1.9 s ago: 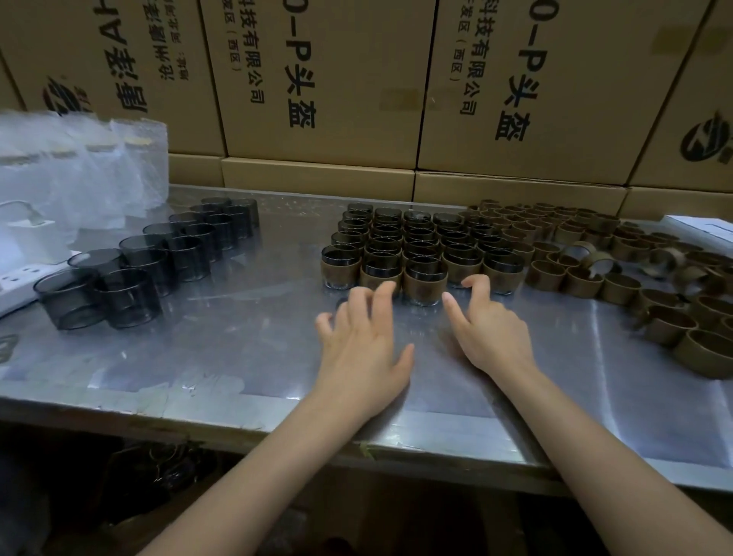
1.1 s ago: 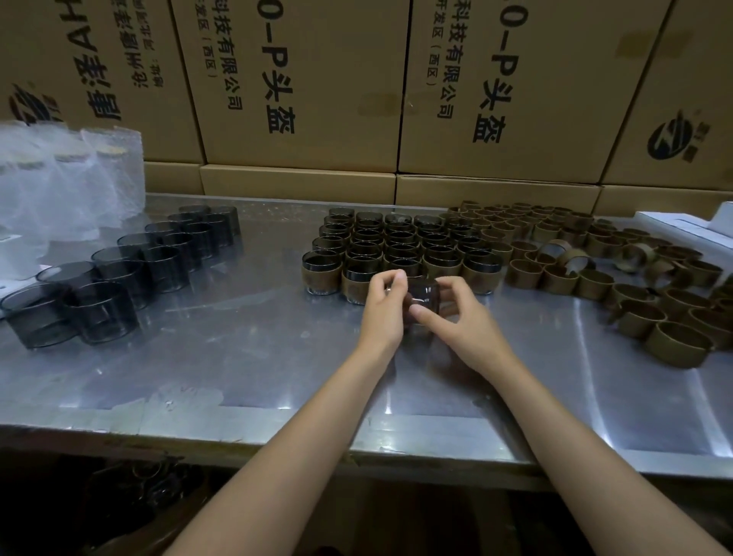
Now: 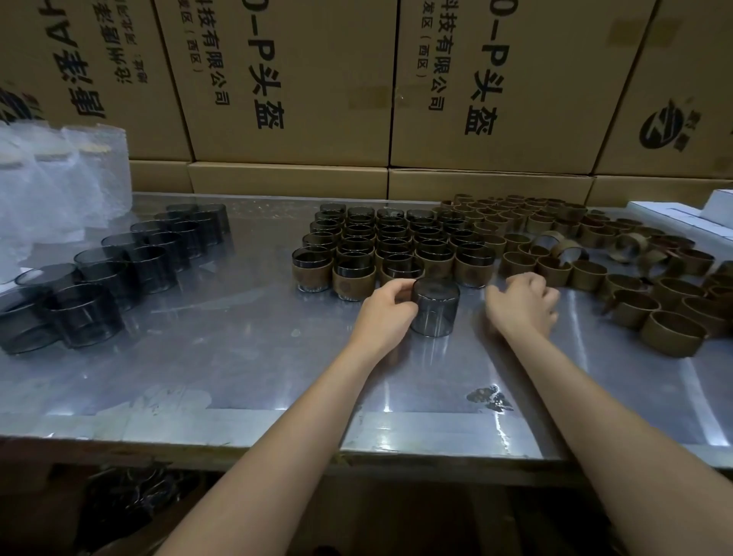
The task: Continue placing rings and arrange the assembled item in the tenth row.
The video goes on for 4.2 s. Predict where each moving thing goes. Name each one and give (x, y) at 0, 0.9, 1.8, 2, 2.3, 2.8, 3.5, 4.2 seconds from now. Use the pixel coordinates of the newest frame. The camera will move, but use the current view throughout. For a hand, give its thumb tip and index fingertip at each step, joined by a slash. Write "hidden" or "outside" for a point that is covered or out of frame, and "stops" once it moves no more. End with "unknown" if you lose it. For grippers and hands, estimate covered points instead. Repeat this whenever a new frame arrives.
smoky glass cup: (434, 306) (434, 306) (434, 306) (438, 312) (439, 308) (439, 309) (436, 307) (440, 282)
brown ring sleeve: (518, 264) (521, 253) (450, 285) (447, 283) (444, 283) (442, 275) (437, 289) (440, 277)
left hand: (406, 308)/(422, 282) (404, 303)/(419, 286) (440, 269)/(442, 257) (444, 278)/(441, 267) (433, 273)/(432, 267) (431, 266)/(430, 270) (415, 270)/(429, 276) (423, 260)/(435, 270)
right hand: (494, 283)/(511, 278) (504, 282)/(505, 259) (459, 270)/(434, 267) (457, 267)/(436, 272) (437, 276)/(435, 264) (443, 267)/(437, 262) (446, 264)/(435, 268) (460, 261)/(428, 264)

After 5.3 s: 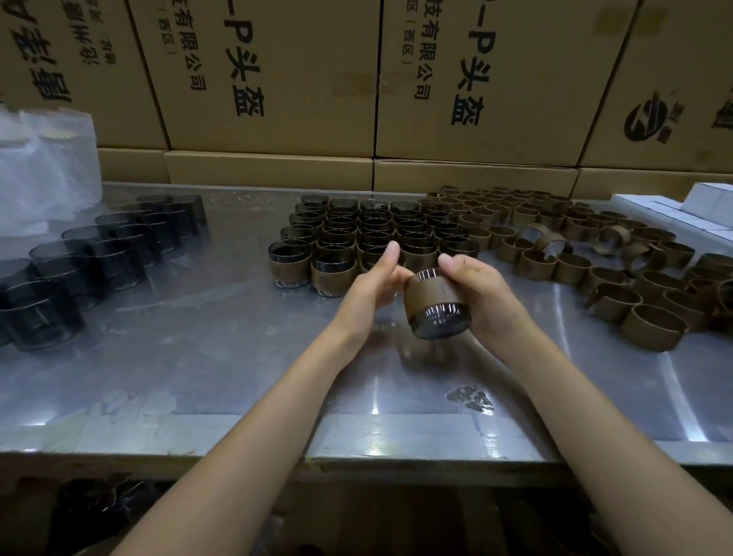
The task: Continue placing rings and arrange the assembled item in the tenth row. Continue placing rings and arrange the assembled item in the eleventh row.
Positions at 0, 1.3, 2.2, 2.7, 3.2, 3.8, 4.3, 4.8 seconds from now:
smoky glass cup: (436, 305) (420, 274) (418, 268) stops
brown ring sleeve: (434, 298) (421, 277) stops
smoky glass cup: (41, 314) (41, 314) (41, 314) (20, 315) (179, 313) (388, 310) (409, 311) (409, 312)
left hand: (401, 241)/(427, 295) (380, 286)/(309, 232) (304, 293)/(291, 257) (146, 313)/(91, 290) (249, 313)/(240, 285) (392, 275)/(401, 268) (382, 295)/(394, 286) (363, 292)/(387, 285)
right hand: (438, 258)/(435, 275) (410, 277)/(432, 265) (427, 297)/(437, 297) (426, 298)/(436, 303) (424, 298)/(434, 302) (407, 289)/(418, 307) (402, 299)/(415, 261) (485, 263)/(496, 256)

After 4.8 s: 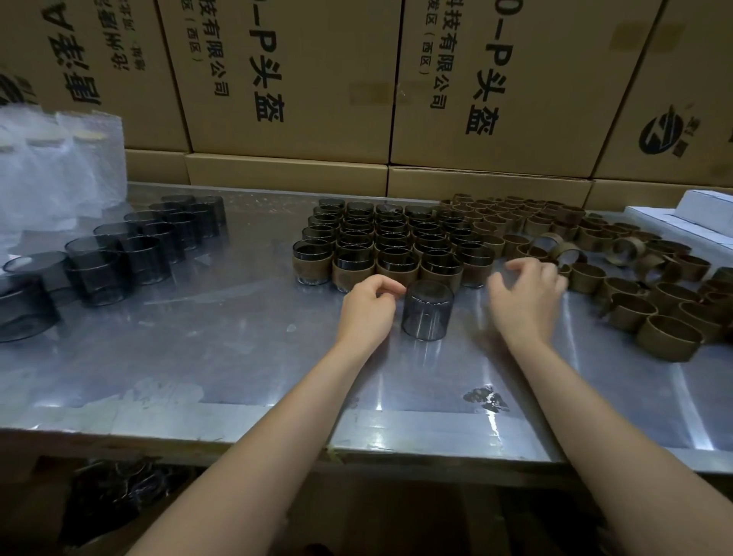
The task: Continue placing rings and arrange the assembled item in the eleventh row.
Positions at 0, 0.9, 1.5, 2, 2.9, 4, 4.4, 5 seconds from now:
smoky glass cup: (427, 310) (427, 310) (427, 310) (427, 310) (437, 311) (437, 297) (441, 297) (453, 283)
brown ring sleeve: (557, 272) (508, 288) (482, 274) (433, 281) (435, 284) (439, 277) (440, 291) (454, 279)
left hand: (380, 294)/(404, 288) (381, 292)/(405, 290) (446, 281)/(443, 241) (418, 265)/(427, 265) (430, 271)/(434, 274) (425, 259)/(432, 268) (425, 264)/(431, 270) (440, 268)/(453, 287)
right hand: (501, 269)/(511, 263) (514, 282)/(504, 275) (500, 254)/(506, 242) (436, 290)/(441, 265) (442, 283)/(428, 272) (452, 266)/(449, 249) (455, 271)/(450, 249) (474, 285)/(444, 277)

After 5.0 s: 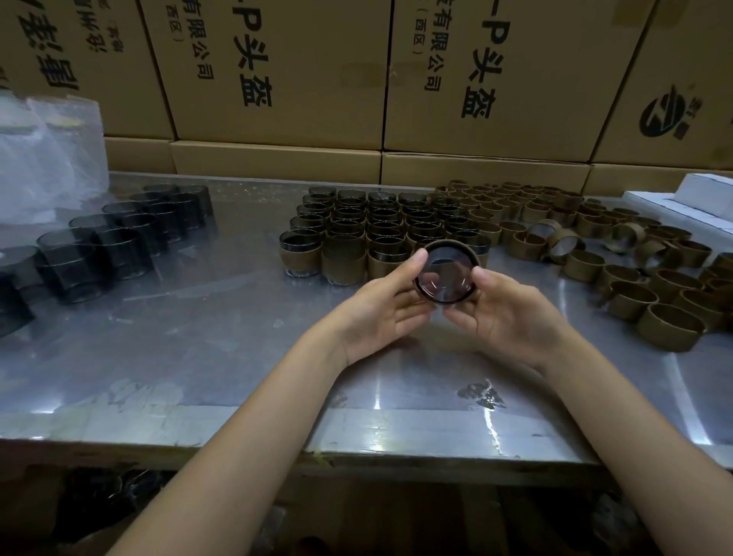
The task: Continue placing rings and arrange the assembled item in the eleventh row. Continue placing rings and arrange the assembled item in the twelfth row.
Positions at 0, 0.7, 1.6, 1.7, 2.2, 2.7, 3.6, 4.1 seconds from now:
smoky glass cup: (446, 274) (459, 287) (442, 301) (437, 304) (481, 277) (477, 268) stops
brown ring sleeve: (447, 269) (462, 285) (443, 299) (438, 306) (478, 283) (475, 274) stops
smoky glass cup: (77, 273) (77, 273) (77, 273) (77, 273) (77, 273) (77, 273) (77, 273) (98, 280)
left hand: (432, 258)/(447, 277) (439, 267)/(458, 277) (422, 250)/(433, 298) (419, 251)/(433, 286) (371, 263)/(334, 226) (374, 278)/(342, 232) (182, 283)/(118, 240) (161, 286)/(134, 269)
right hand: (468, 276)/(437, 267) (496, 267)/(426, 272) (435, 261)/(454, 300) (428, 286)/(453, 303) (473, 267)/(499, 249) (475, 258)/(496, 241) (476, 279)/(477, 291) (471, 281)/(479, 298)

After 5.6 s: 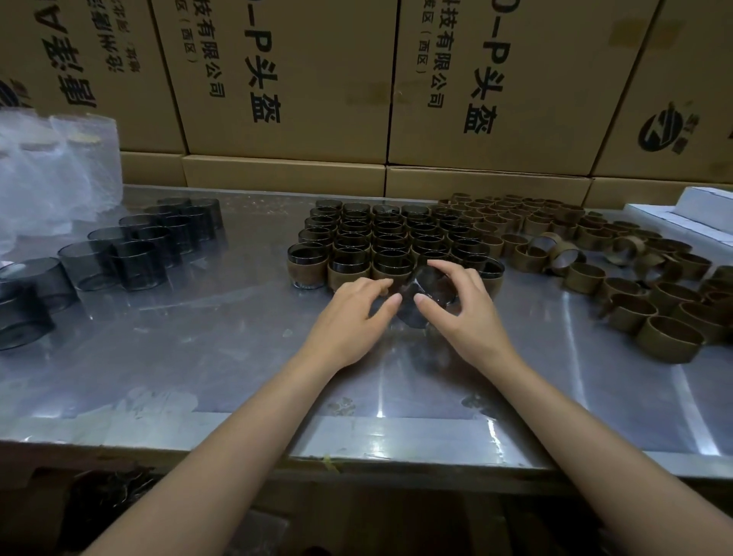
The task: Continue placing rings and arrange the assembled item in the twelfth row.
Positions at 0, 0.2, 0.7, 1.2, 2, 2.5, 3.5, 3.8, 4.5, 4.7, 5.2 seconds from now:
smoky glass cup: (427, 293) (425, 310) (421, 311) (421, 311) (414, 304) (424, 308) (419, 312) (414, 304) (416, 300) (416, 294) (426, 291)
brown ring sleeve: (630, 313) (630, 313) (641, 315) hidden hidden (430, 290) (429, 285) (423, 280) (422, 285) (420, 283) (429, 290)
left hand: (396, 295)/(392, 278) (398, 308)/(404, 302) (381, 294)/(388, 303) (376, 285)/(393, 301) (405, 299)/(413, 282) (411, 284)/(420, 273) (414, 274)/(423, 275) (407, 268)/(422, 271) (403, 271)/(414, 278) (401, 269)/(410, 265) (413, 278)/(433, 278)
right hand: (413, 295)/(426, 260) (407, 305)/(417, 270) (561, 292)/(565, 288) (553, 291)/(543, 269) (407, 305)/(404, 260) (405, 306)/(420, 271) (432, 288)/(428, 270) (429, 280)/(424, 262) (435, 281)/(432, 259) (433, 277)/(423, 267) (451, 293)/(415, 292)

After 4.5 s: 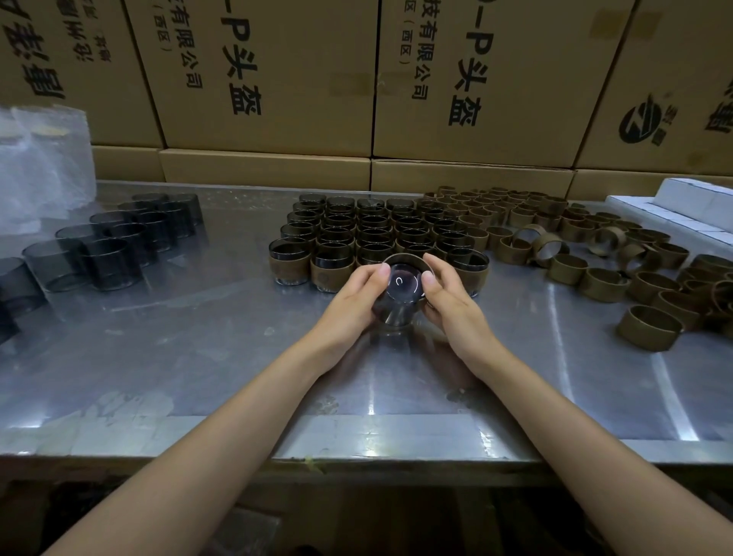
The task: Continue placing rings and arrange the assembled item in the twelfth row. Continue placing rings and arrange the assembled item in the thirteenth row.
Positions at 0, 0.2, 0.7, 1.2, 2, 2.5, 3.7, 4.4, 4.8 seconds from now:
smoky glass cup: (401, 295) (400, 288) (410, 285) (417, 282) (411, 317) (376, 306) (287, 282) stops
brown ring sleeve: (405, 279) (404, 277) (411, 284) (417, 285) (412, 302) (378, 311) (287, 291) stops
smoky glass cup: (111, 264) (111, 264) (111, 264) (111, 264) (111, 264) (111, 264) (111, 264) (110, 257) (189, 280)
left hand: (387, 266)/(398, 272) (385, 263)/(394, 259) (396, 273)/(416, 272) (396, 267)/(422, 261) (394, 259)/(408, 298) (390, 312)/(369, 305) (234, 291)/(223, 245) (166, 283)/(142, 287) (217, 275)/(195, 312)
right hand: (419, 274)/(416, 252) (417, 271)/(407, 261) (434, 286)/(398, 286) (450, 270)/(400, 273) (432, 258)/(415, 297) (425, 268)/(412, 278) (446, 290)/(445, 283) (426, 302)/(420, 305) (424, 301)/(420, 304)

